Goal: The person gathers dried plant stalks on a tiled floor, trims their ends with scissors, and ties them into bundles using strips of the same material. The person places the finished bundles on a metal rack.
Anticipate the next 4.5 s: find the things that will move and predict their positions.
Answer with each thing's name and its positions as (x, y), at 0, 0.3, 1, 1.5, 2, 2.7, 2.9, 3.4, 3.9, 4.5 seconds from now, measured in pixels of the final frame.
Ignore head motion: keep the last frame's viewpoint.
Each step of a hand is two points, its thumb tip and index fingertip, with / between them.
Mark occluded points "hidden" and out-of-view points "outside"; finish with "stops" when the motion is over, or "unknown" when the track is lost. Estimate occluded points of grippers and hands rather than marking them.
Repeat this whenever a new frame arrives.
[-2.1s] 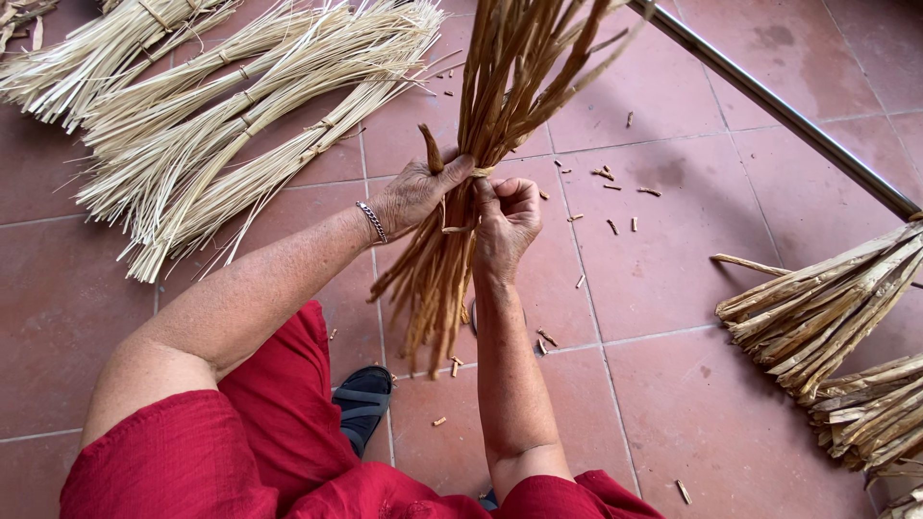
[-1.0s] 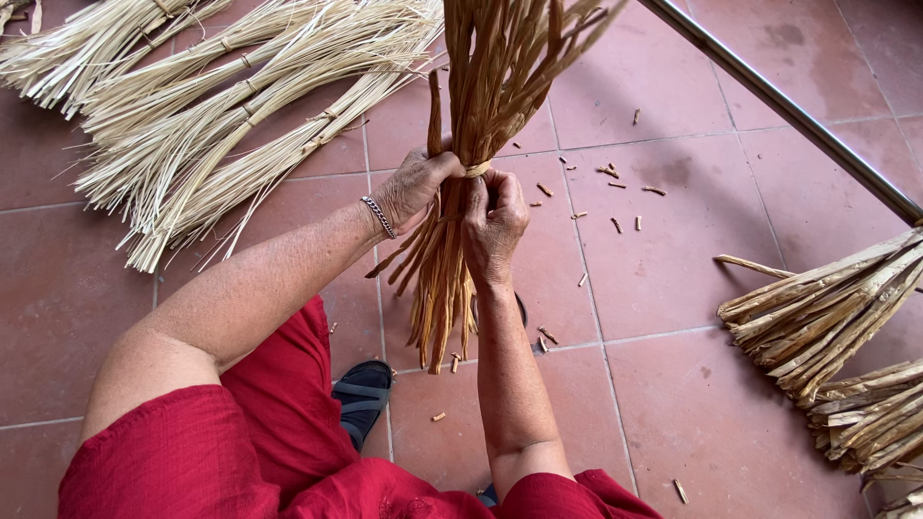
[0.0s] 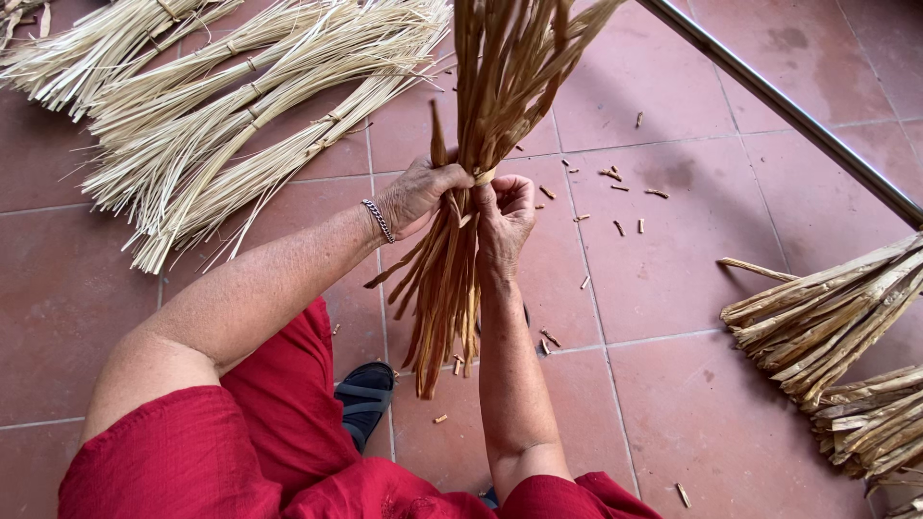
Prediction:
bundle of brown dried stalks: (477, 161) (469, 160) (472, 173) (472, 167) (489, 195) (420, 126) (419, 146) (641, 149) (326, 161) (478, 101)
left hand: (470, 179)/(479, 175) (472, 173)/(481, 166) (475, 183)/(482, 178) (479, 189)/(486, 150) (486, 235)/(505, 186) (408, 46)/(421, 64) (423, 34)/(434, 45) (420, 135)/(397, 110) (464, 158)/(468, 112) (471, 133)/(457, 148)
right hand: (484, 180)/(495, 184) (489, 173)/(494, 166) (491, 171)/(494, 170) (489, 182)/(491, 181) (546, 175)/(547, 176) (425, 264)/(457, 168) (401, 259)/(424, 188) (563, 204)/(587, 158) (489, 255)/(478, 193) (484, 244)/(476, 219)

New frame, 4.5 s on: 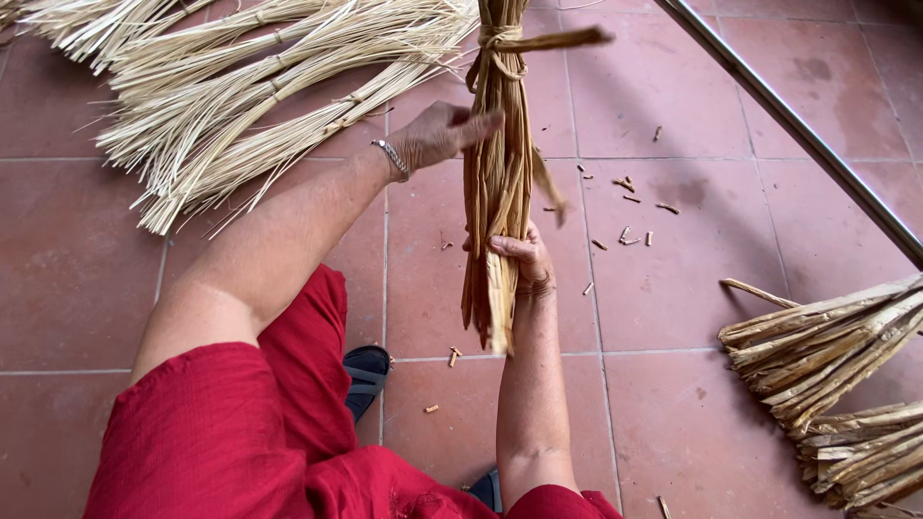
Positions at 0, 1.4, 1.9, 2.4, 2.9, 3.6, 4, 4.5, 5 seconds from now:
bundle of brown dried stalks: (500, 94) (533, 144) (642, 175) (772, 236) (753, 264) (792, 271) stops
black metal scissors: (496, 294) (496, 294) (496, 294) (496, 294) (496, 294) (500, 291) (501, 289) (490, 279) (394, 277)
bunch of thin pale straw strips: (325, 121) (325, 121) (325, 121) (325, 121) (325, 121) (325, 121) (325, 121) (325, 121) (296, 101)
left hand: (491, 124)/(474, 140) (481, 236)/(486, 217) (540, 249)/(547, 232) (690, 286)/(710, 236) (487, 269)/(500, 254) (435, 243)/(437, 225) (358, 263)/(361, 247) (280, 227)/(220, 138) (258, 209)/(240, 183)
right hand: (492, 237)/(486, 211) (523, 193)/(527, 173) (621, 213)/(629, 201) (725, 286)/(740, 291) (712, 322)/(751, 336) (497, 337)/(511, 319) (508, 317)/(515, 306) (512, 295)/(515, 284) (411, 308)/(420, 293)

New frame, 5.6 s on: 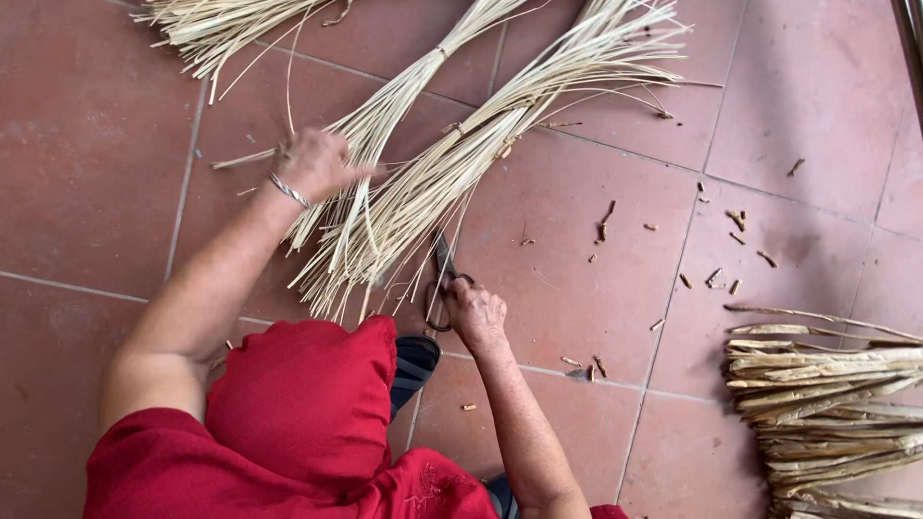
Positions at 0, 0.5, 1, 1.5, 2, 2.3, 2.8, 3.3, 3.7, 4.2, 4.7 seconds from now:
black metal scissors: (443, 280) (440, 278) (440, 278) (440, 278) (440, 278) (440, 278) (440, 266) (310, 191) (336, 179) (446, 145) (514, 196)
bunch of thin pale straw strips: (454, 156) (467, 152) (530, 174) (635, 256) (626, 280) (538, 249) (673, 285) (419, 301) (538, 219) (555, 243) (781, 240)
left hand: (384, 179)/(338, 158) (417, 223)/(399, 186) (465, 290)/(468, 210) (489, 287)/(501, 259) (419, 310)/(429, 293) (363, 340)/(363, 316) (445, 298)/(417, 277) (303, 196)/(306, 197) (325, 200)/(328, 191) (437, 169)/(432, 166) (483, 214)/(481, 214)
right hand: (447, 293)/(455, 282) (446, 196)/(457, 190) (469, 223)/(493, 213) (594, 353)/(624, 326) (594, 363)/(631, 337) (560, 382)/(582, 351) (616, 370)/(656, 353) (488, 397)/(487, 353) (549, 324)/(571, 290) (580, 357)/(604, 319) (770, 257)/(781, 247)

